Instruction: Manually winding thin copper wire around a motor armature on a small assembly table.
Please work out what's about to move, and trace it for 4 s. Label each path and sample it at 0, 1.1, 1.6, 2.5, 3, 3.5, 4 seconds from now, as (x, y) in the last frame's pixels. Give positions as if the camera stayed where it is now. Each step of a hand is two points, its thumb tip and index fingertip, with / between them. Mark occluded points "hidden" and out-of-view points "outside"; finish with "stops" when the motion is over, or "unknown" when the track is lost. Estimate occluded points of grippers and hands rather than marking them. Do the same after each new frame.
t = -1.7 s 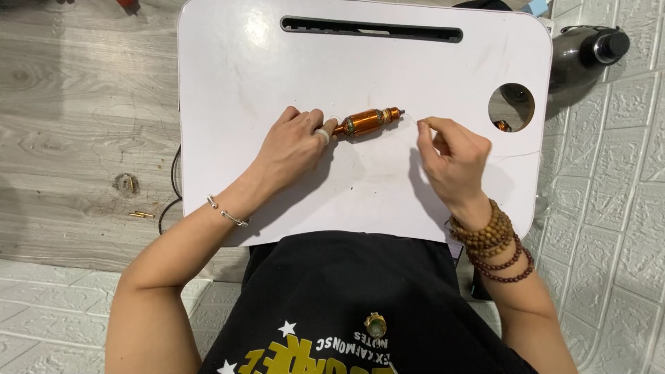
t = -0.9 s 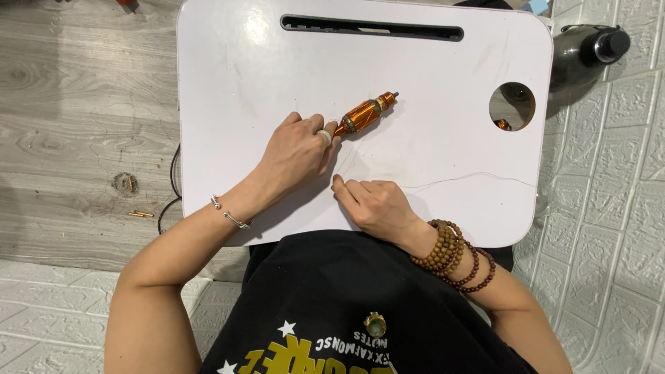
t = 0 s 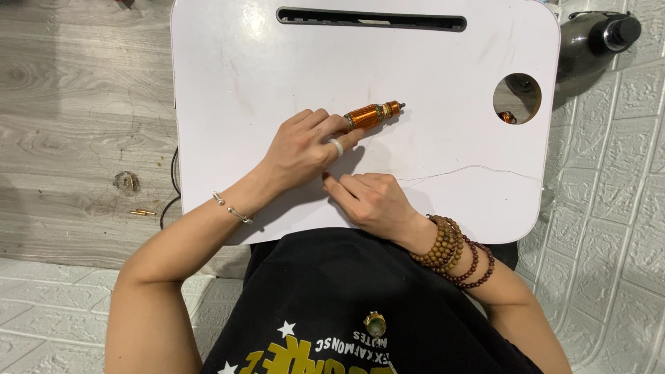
thin copper wire: (426, 178) (375, 157) (370, 146) (285, 126) (252, 125) (218, 122) (201, 118)
left hand: (352, 136)/(358, 131) (339, 122)/(346, 116) (327, 114)/(334, 114) (242, 117)/(245, 120) (188, 110)/(192, 113) (100, 109)/(104, 111) (63, 114)/(70, 114)
right hand: (331, 185)/(325, 179) (386, 125)/(379, 111) (390, 123)/(383, 111) stops

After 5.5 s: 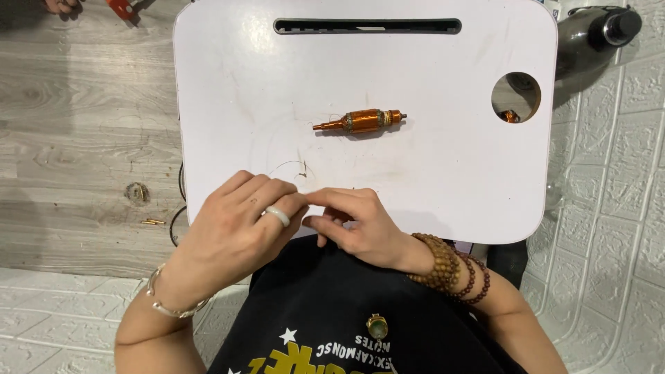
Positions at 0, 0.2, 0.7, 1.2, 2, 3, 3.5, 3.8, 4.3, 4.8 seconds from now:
thin copper wire: (286, 164) (260, 141) (290, 214) (266, 205) (326, 200) (316, 208) (293, 184) (256, 129) (286, 109) (274, 111)
left hand: (304, 203)/(303, 199) (303, 199)/(300, 200) (277, 206)/(267, 211) (192, 211)/(179, 195) (312, 205)/(317, 187) (312, 212)/(314, 208) (287, 182)/(286, 183) (332, 173)/(341, 163) (333, 135)/(340, 131) (329, 133)/(332, 129)
right hand: (307, 222)/(296, 204) (309, 214)/(323, 207) (307, 212)/(304, 218) (318, 205)/(317, 212) (331, 194)/(326, 202) (372, 200)/(365, 199) (377, 168)/(368, 173) (334, 185)/(326, 186) (318, 189)/(319, 188) (392, 136)/(388, 121)

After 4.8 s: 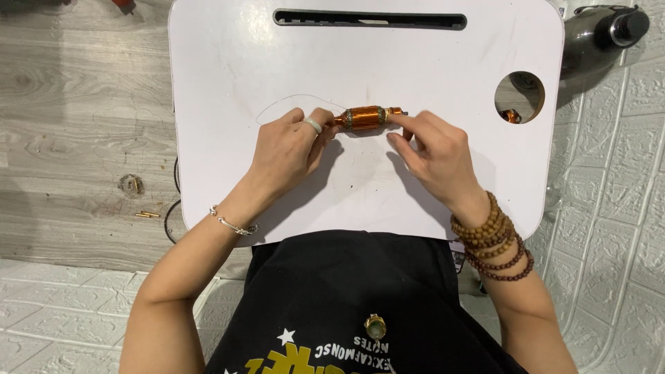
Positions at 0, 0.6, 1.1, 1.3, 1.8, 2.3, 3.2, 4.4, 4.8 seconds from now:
thin copper wire: (272, 105) (285, 112) (283, 115) (283, 115) (275, 121) (273, 122) (265, 100) (269, 107) (269, 108)
left hand: (329, 129)/(332, 125) (335, 134)/(337, 130) (334, 129)/(337, 123) (338, 128)/(339, 126) (341, 145)/(348, 141) (341, 152)/(348, 149) (329, 125)/(335, 123) (334, 122)/(335, 122) (336, 124)/(335, 120)
right hand: (393, 134)/(390, 118) (376, 123)/(365, 116) (377, 123)/(366, 114) (372, 129)/(367, 113) (358, 147)/(354, 145) (360, 151)/(353, 150) (390, 119)/(392, 105) stops

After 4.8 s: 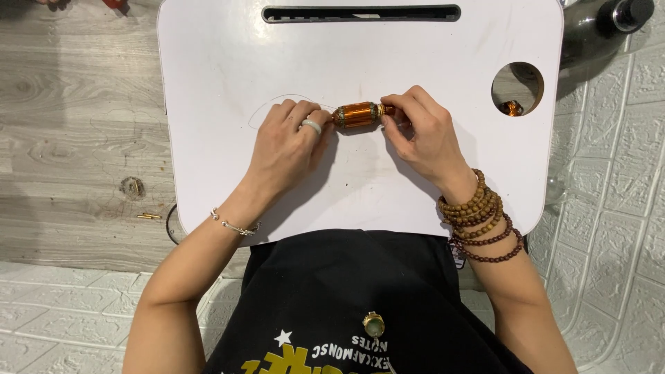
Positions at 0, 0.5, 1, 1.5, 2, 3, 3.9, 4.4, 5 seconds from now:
thin copper wire: (259, 108) (260, 123) (264, 126) (294, 116) (323, 106) (434, 108) (463, 120) (481, 129) (458, 126)
left hand: (328, 123)/(326, 119) (336, 119)/(332, 122) (333, 121)/(330, 122) (329, 119)/(327, 122) (335, 141)/(321, 123) (307, 123)/(306, 111) (311, 114)/(311, 100) (341, 127)/(338, 110) (340, 121)/(340, 116)
right hand: (384, 116)/(383, 102) (384, 116)/(383, 102) (385, 116)/(382, 103) (380, 120)/(377, 106) (403, 112)/(401, 112) (482, 112)/(479, 119) (578, 122)/(573, 124) (623, 149)/(620, 146) (431, 122)/(438, 87)

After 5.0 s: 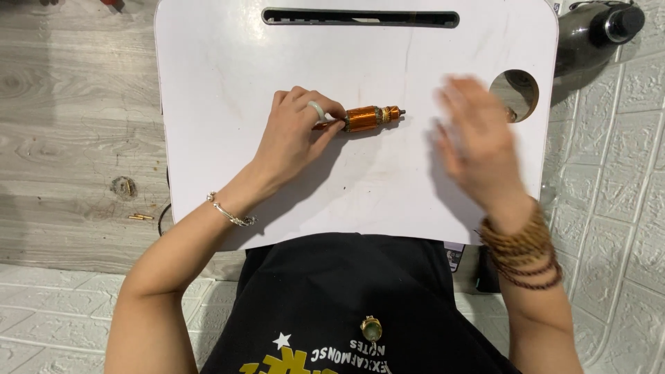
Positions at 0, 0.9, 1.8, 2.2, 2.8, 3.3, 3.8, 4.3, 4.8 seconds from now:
thin copper wire: (456, 129) (409, 123) (403, 143) (396, 144) (466, 142) (468, 144) (473, 141) (484, 134) (437, 184)
left hand: (340, 122)/(341, 117) (339, 122)/(343, 117) (345, 128)/(355, 111) (346, 130)/(354, 111) (348, 127)/(355, 107) (326, 123)/(355, 103) (334, 126)/(353, 105) (349, 127)/(345, 117) (345, 128)/(334, 129)
right hand: (431, 124)/(439, 90) (416, 125)/(416, 132) (415, 166)/(403, 161) (400, 129)/(406, 125) (407, 122)/(413, 142) (408, 124)/(418, 143) (412, 115)/(421, 138) (414, 111)/(416, 127) (347, 187)/(339, 189)

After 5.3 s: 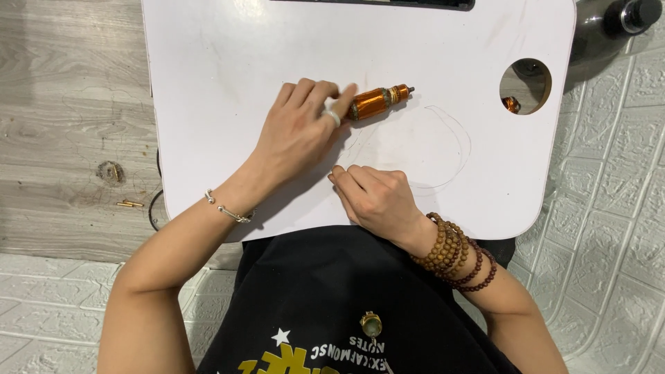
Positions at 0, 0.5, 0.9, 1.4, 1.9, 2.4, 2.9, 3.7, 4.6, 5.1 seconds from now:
copper-wound motor armature: (371, 103) (367, 107) (365, 103) (363, 102) (363, 103) (364, 106) (349, 109) stops
thin copper wire: (452, 177) (461, 170) (481, 158) (481, 158) (481, 158) (395, 143) (385, 142) (464, 159) (423, 235) (216, 56)
left hand: (346, 117)/(353, 87) (345, 116)/(351, 116) (336, 110)/(343, 108) (334, 111)/(341, 108) (331, 111)/(337, 111) (346, 122)/(363, 100) (328, 131)/(329, 133) (325, 126)/(326, 123) (382, 232)/(381, 233) (261, 98)/(250, 103)
right hand: (336, 175)/(336, 175) (344, 170)/(344, 169) (383, 126)/(386, 112) (382, 125)/(387, 107) (379, 136)/(381, 120) (395, 136)/(397, 141) (409, 150)/(407, 150) (579, 164)/(572, 167) (474, 217)/(459, 227) (361, 132)/(364, 103)

